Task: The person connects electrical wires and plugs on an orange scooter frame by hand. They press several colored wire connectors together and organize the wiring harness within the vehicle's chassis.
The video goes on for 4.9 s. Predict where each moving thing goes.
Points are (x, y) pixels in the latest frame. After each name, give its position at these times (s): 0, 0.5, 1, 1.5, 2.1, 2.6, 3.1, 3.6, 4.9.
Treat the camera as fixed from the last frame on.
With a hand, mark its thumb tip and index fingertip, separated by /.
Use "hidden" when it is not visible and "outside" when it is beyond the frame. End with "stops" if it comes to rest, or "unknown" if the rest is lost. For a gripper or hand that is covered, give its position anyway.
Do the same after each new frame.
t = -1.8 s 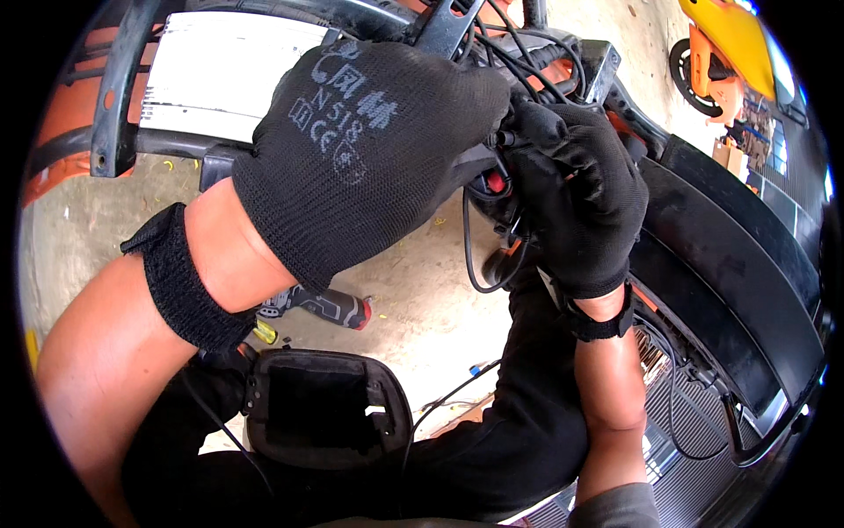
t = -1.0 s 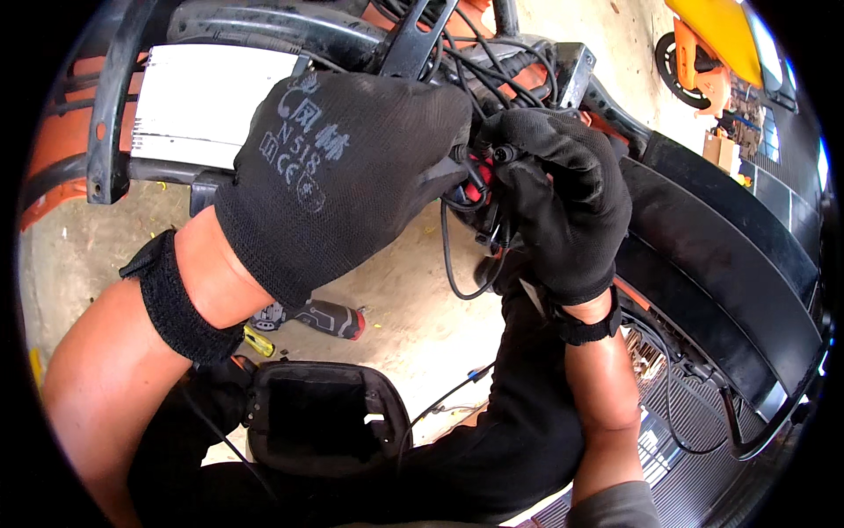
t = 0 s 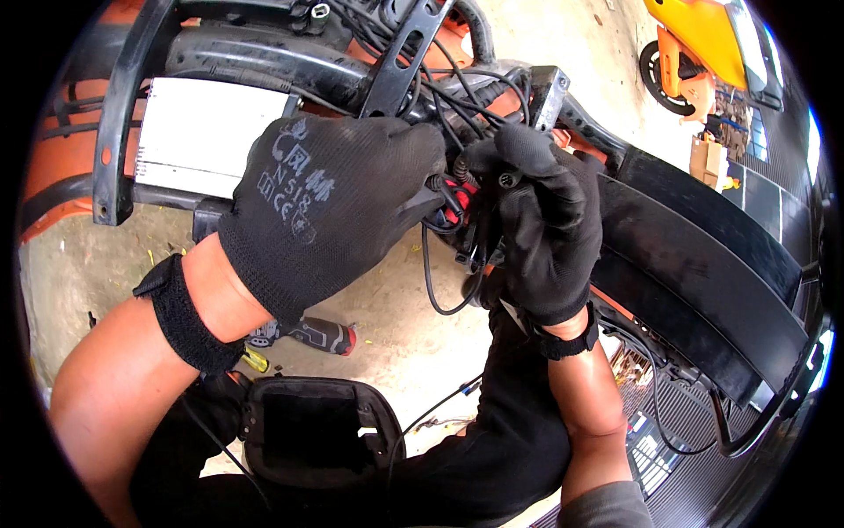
black round cable plug: (434, 182) (436, 183) (428, 181) (434, 185) (423, 181) (405, 183) (388, 194) (383, 188) hidden
black round cable socket connector: (506, 180) (563, 190) (558, 198) (559, 206) (521, 200) hidden hidden hidden hidden
left hand: (417, 191)/(413, 168) (410, 191)/(412, 172) (411, 195)/(407, 173) (406, 193)/(408, 172) (403, 190)/(410, 170) (389, 197)/(410, 174) (370, 196)/(401, 179) (368, 196)/(390, 177) (403, 193)/(416, 175)
right hand: (498, 191)/(499, 151) (533, 191)/(531, 147) (533, 199)/(531, 151) (534, 202)/(529, 161) (502, 208)/(504, 155) (481, 201)/(479, 146) (453, 209)/(452, 162) (446, 213)/(443, 168) (363, 364)/(353, 356)

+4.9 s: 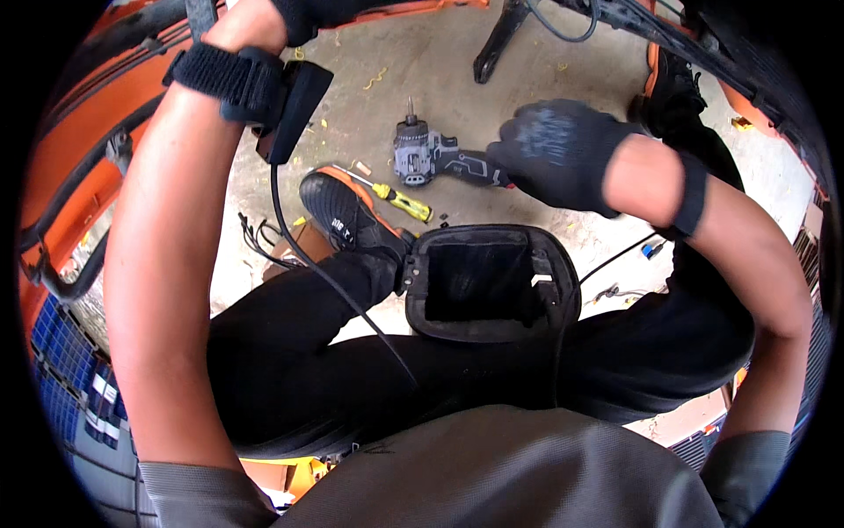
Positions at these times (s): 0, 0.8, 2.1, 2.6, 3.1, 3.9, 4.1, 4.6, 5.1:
right hand: (517, 166)/(506, 160) (385, 181)/(383, 172) (435, 225)/(442, 218) (425, 236)/(429, 234) outside outside outside outside outside

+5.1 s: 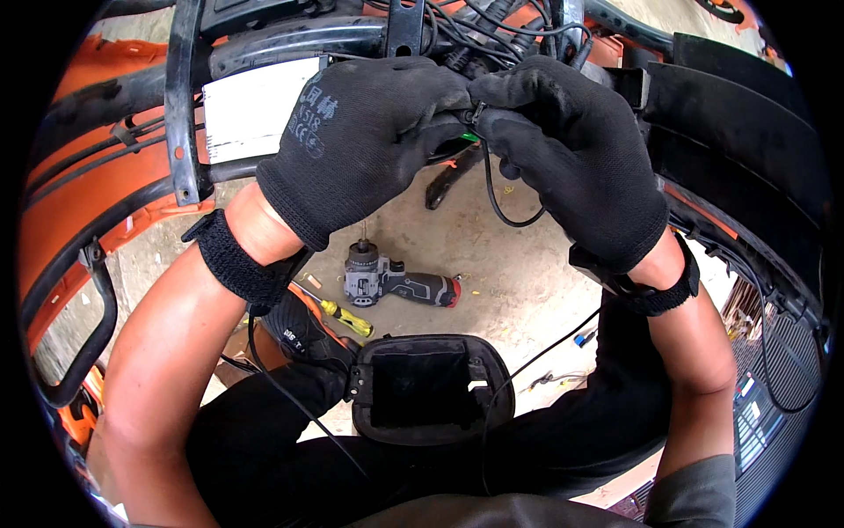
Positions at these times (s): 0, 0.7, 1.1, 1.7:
black round cable plug: (468, 117) (457, 98) (455, 108) (456, 111)
right hand: (489, 130)/(480, 101) (500, 141)/(487, 123) (497, 125)/(489, 98) (489, 126)/(485, 103)

